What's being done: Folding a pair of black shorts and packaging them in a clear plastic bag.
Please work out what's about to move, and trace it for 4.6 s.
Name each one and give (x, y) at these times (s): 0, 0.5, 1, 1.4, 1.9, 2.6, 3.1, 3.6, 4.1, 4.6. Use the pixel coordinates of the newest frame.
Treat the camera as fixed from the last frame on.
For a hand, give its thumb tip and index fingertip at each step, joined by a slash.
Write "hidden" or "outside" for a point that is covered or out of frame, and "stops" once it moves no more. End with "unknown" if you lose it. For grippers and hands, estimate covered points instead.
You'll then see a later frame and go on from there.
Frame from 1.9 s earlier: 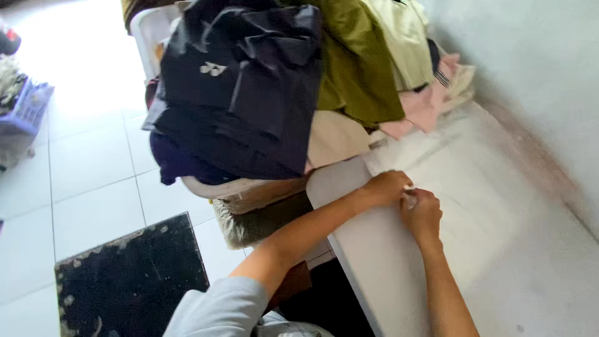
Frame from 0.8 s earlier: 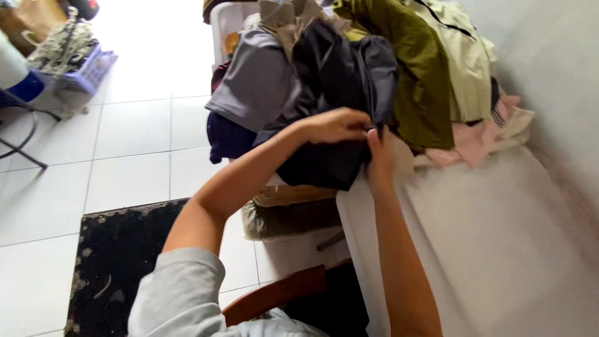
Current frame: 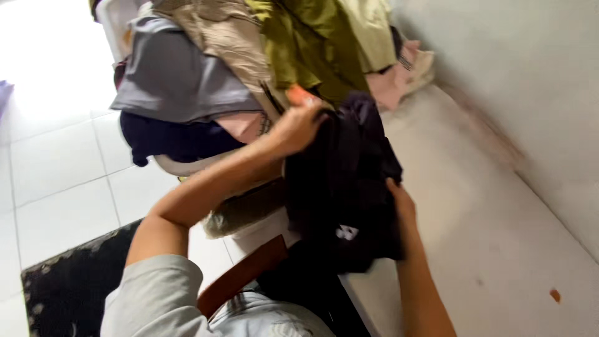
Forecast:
black shorts: (344, 183) (452, 280) (462, 291) (490, 240) (441, 278) (432, 275) (405, 263) (405, 275) (409, 274) (426, 270)
left hand: (329, 116)/(325, 111) (490, 186)/(481, 182) (451, 218)/(447, 217) (446, 177)/(441, 168) (432, 176)/(437, 183) (426, 210)/(409, 224) (415, 194)/(415, 186) (403, 191)/(393, 188) (400, 167)/(406, 171) (427, 188)/(410, 181)
right hand: (384, 176)/(388, 178) (539, 302)/(541, 314) (518, 329)/(551, 336) outside/(557, 333) (515, 316)/(548, 328) (532, 323)/outside outside (504, 309)/(511, 319) (561, 336)/outside (551, 322)/(550, 325)

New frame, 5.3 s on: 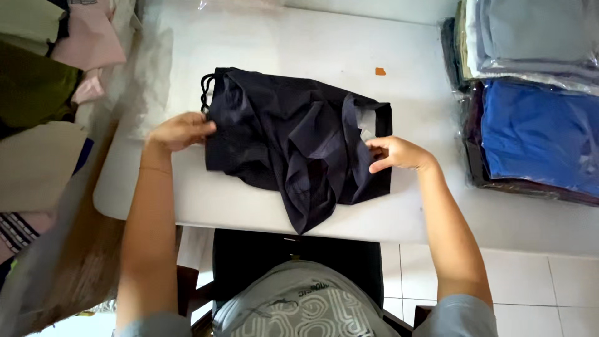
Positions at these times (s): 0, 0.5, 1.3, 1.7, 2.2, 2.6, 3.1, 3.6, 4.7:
left hand: (219, 125)/(222, 134) (209, 147)/(209, 160) (209, 87)/(196, 80) (197, 86)/(203, 90) (203, 89)/(205, 96) (198, 91)/(200, 92) (198, 85)/(205, 96) (194, 79)/(208, 88) (170, 69)/(178, 67)
right hand: (367, 171)/(359, 156) (399, 184)/(389, 181) (383, 100)/(399, 93) (325, 154)/(323, 149) (369, 119)/(372, 124) (336, 139)/(344, 144) (344, 129)/(347, 123) (402, 93)/(396, 98) (393, 103)/(393, 107)

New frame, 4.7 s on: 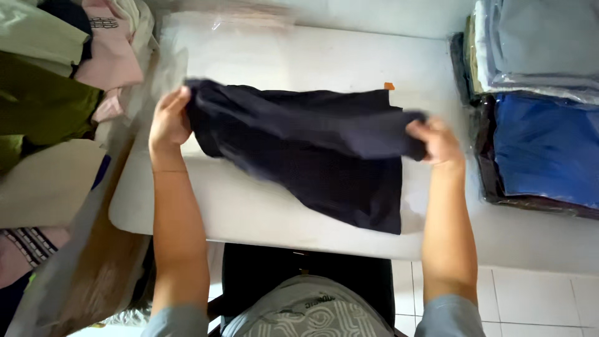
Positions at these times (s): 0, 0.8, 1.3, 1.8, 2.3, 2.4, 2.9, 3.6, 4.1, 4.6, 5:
black shorts: (307, 145) (303, 154) (304, 161) (308, 158) (309, 158) (309, 156) (310, 159) (315, 147) (312, 143) (314, 154) (310, 153)
left hand: (186, 88)/(194, 86) (190, 110)/(191, 101) (208, 158)/(202, 130) (227, 91)/(223, 88) (238, 107)/(236, 85) (228, 98)/(226, 76) (241, 114)/(225, 102) (221, 162)/(214, 164) (216, 165)/(205, 146) (214, 181)/(220, 170) (263, 103)/(263, 87)
right hand: (404, 119)/(403, 123) (401, 168)/(399, 166) (398, 222)/(400, 219) (376, 114)/(389, 114) (397, 112)/(407, 111) (402, 111)/(411, 109) (391, 120)/(403, 116) (381, 184)/(402, 159) (390, 211)/(386, 209) (395, 219)/(393, 207) (391, 111)/(408, 113)

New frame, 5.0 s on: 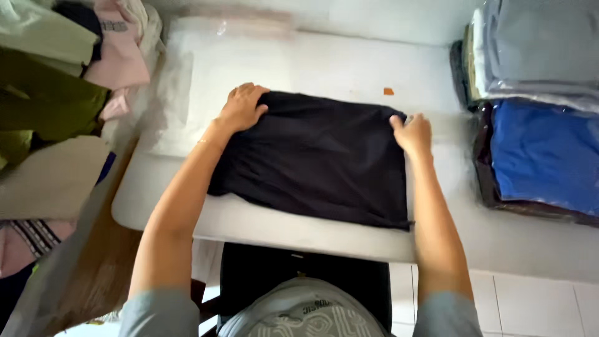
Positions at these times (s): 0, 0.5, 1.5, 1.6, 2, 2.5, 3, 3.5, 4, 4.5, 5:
left hand: (266, 106)/(267, 91) (263, 95)/(257, 93) (245, 93)/(253, 94) (244, 93)/(251, 91) (246, 97)/(242, 93) (247, 93)/(246, 86) (253, 101)/(251, 97) (248, 95)/(244, 96) (299, 113)/(298, 109) (320, 149)/(321, 144) (340, 165)/(351, 134)
right hand: (393, 117)/(410, 119) (409, 127)/(413, 124) (405, 120)/(401, 118) (404, 112)/(411, 115) (402, 110)/(409, 112) (389, 109)/(411, 105) (408, 108)/(410, 110) (389, 119)/(395, 118) (392, 122)/(402, 117) (392, 127)/(401, 133) (375, 138)/(379, 139)

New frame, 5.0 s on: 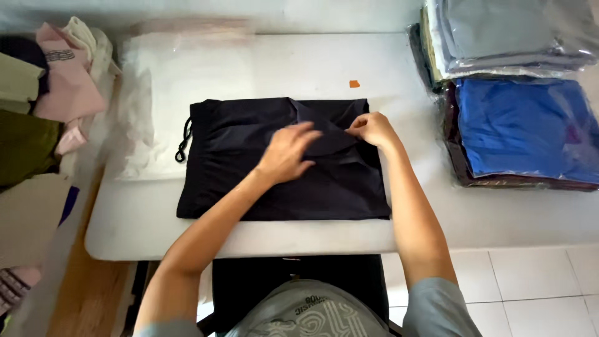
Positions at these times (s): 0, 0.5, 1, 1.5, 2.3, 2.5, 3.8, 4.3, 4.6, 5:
left hand: (313, 163)/(318, 131) (233, 128)/(255, 127) (375, 218)/(372, 207) (382, 211)/(380, 215) (381, 233)/(383, 231) (385, 223)/(384, 219) (240, 142)/(241, 126) (290, 216)/(290, 216) (280, 227)/(276, 228) (196, 198)/(183, 203)
right hand: (345, 131)/(350, 132) (350, 130)/(359, 132) (349, 127)/(361, 130) (356, 101)/(360, 105) (365, 114)/(378, 97) (366, 108)/(372, 100) (310, 163)/(314, 145) (311, 169)/(312, 146) (308, 175)/(312, 147) (302, 191)/(312, 157)

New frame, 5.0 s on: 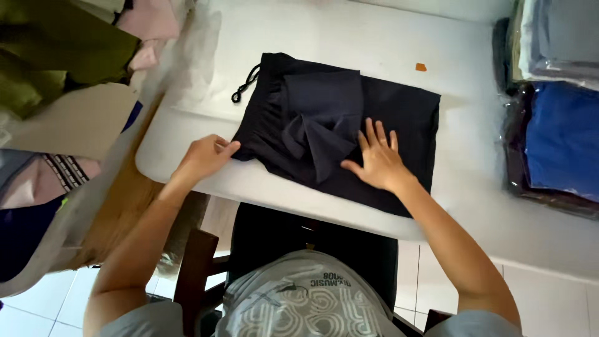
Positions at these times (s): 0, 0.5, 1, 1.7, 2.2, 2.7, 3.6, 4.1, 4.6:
left hand: (240, 146)/(226, 149) (232, 138)/(226, 142) (244, 112)/(232, 126) (268, 110)/(257, 99) (304, 95)/(303, 92) (279, 72)/(282, 66) (275, 70)/(269, 58) (398, 157)/(399, 152) (395, 154)/(392, 148)
right hand: (341, 164)/(358, 134) (337, 171)/(360, 128) (314, 141)/(308, 125) (420, 209)/(437, 208) (404, 108)/(403, 90) (439, 101)/(446, 100) (436, 98)/(446, 98) (429, 114)/(444, 116) (420, 114)/(423, 115)

